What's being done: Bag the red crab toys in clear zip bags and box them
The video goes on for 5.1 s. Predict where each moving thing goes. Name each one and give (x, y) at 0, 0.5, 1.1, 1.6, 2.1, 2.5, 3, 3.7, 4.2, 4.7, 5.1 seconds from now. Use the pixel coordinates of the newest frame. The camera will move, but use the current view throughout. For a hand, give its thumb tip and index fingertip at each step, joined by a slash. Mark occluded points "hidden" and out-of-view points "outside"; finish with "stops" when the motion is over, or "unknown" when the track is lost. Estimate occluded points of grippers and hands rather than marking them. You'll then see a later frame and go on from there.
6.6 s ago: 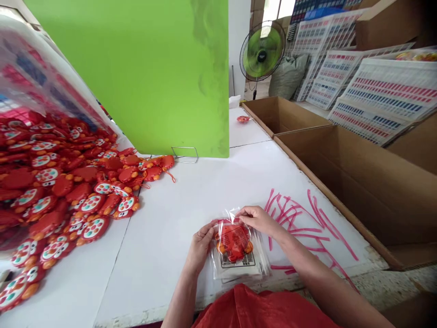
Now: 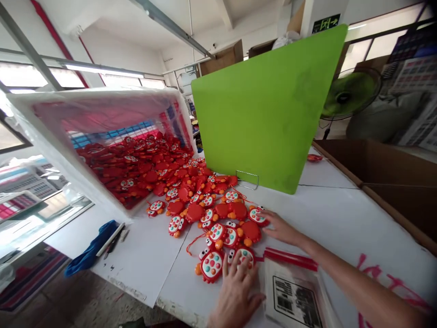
red crab toy: (258, 216) (263, 228) (294, 261) (290, 257) (290, 255) (292, 256) (306, 233) (326, 230) stops
red crab toy: (244, 260) (237, 252) (237, 252) (237, 252) (237, 252) (237, 252) (234, 248) (283, 255) (285, 264) (286, 262) (297, 239)
red crab toy: (230, 236) (230, 236) (230, 236) (230, 236) (230, 236) (230, 236) (230, 236) (230, 236) (230, 236) (230, 236) (231, 226)
left hand: (257, 290)/(257, 265) (256, 264)/(258, 256) (287, 250)/(282, 248) (303, 268)/(268, 228) (300, 267)/(265, 228) (297, 264)/(268, 230) (259, 256)/(252, 237) (281, 267)/(258, 237) (270, 254)/(260, 239) unknown
right hand: (266, 228)/(257, 214) (270, 230)/(264, 222) (310, 257)/(301, 243) (304, 250)/(296, 242) (312, 249)/(293, 238) (313, 246)/(293, 236) (312, 243)/(308, 225) (293, 254)/(284, 242) (290, 257)/(283, 248) (294, 253)/(279, 240) (298, 239)/(301, 229)

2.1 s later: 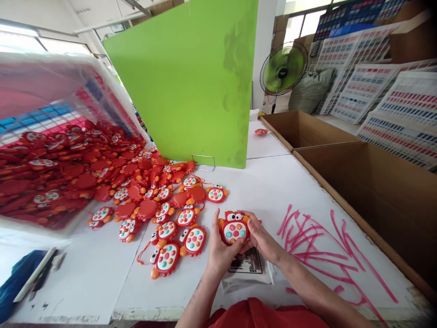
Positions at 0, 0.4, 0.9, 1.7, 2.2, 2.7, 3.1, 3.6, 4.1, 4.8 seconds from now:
red crab toy: (234, 230) (234, 231) (248, 205) (261, 199) stops
red crab toy: (195, 240) (195, 240) (190, 238) (227, 233) (227, 240) (224, 241) (238, 215) (236, 187) stops
red crab toy: (186, 217) (186, 217) (186, 217) (186, 217) (186, 217) (186, 217) (187, 217) (209, 219) (225, 235) (225, 236)
left hand: (242, 237)/(215, 210) (240, 235)/(217, 212) (213, 237)/(206, 222) (228, 242)/(210, 221) (218, 234)/(213, 221) unknown
right hand: (249, 219)/(238, 213) (249, 217)/(238, 211) (254, 212)/(251, 198) (236, 228)/(231, 219) (234, 231)/(230, 224) (236, 228)/(228, 218) (242, 213)/(247, 202) (233, 219)/(229, 215) (234, 226)/(232, 212) (238, 224)/(231, 213)

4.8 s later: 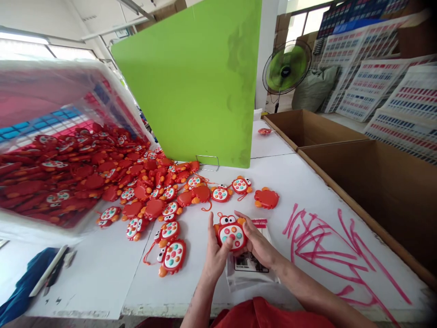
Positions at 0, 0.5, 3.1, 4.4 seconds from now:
red crab toy: (231, 234) (231, 233) (196, 231) (228, 231)
left hand: (232, 235)/(212, 214) (223, 229)/(212, 213) (204, 237)/(199, 224) (221, 228)/(214, 219)
right hand: (244, 222)/(236, 211) (236, 229)/(235, 212) unknown

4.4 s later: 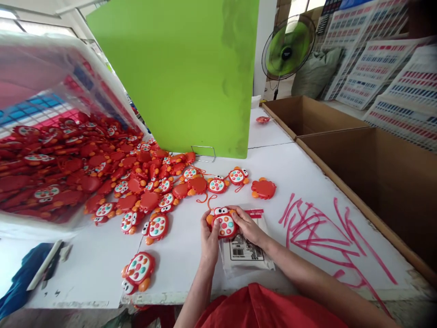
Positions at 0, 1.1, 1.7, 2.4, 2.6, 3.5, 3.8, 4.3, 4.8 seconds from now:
red crab toy: (224, 223) (227, 220) (241, 194) stops
red crab toy: (139, 270) (139, 270) (156, 255) (225, 232) (226, 234) (223, 231) (228, 219) (248, 175) (248, 175)
red crab toy: (157, 228) (157, 228) (157, 228) (157, 228) (157, 228) (157, 228) (157, 228) (177, 227) (218, 230)
left hand: (217, 220)/(210, 211) (202, 225)/(190, 213) (169, 247)/(150, 240) (215, 229)/(212, 217) (211, 225)/(204, 214) (219, 229)/(203, 214) (198, 223)/(188, 211) (188, 230)/(178, 219) (217, 237)/(200, 215)
right hand: (232, 212)/(226, 208) (232, 212)/(231, 199) (241, 201)/(238, 197) (230, 227)/(223, 213) (230, 224)/(224, 216) (233, 219)/(224, 210) (232, 213)/(233, 199) (233, 211)/(230, 208) (226, 226)/(223, 210)

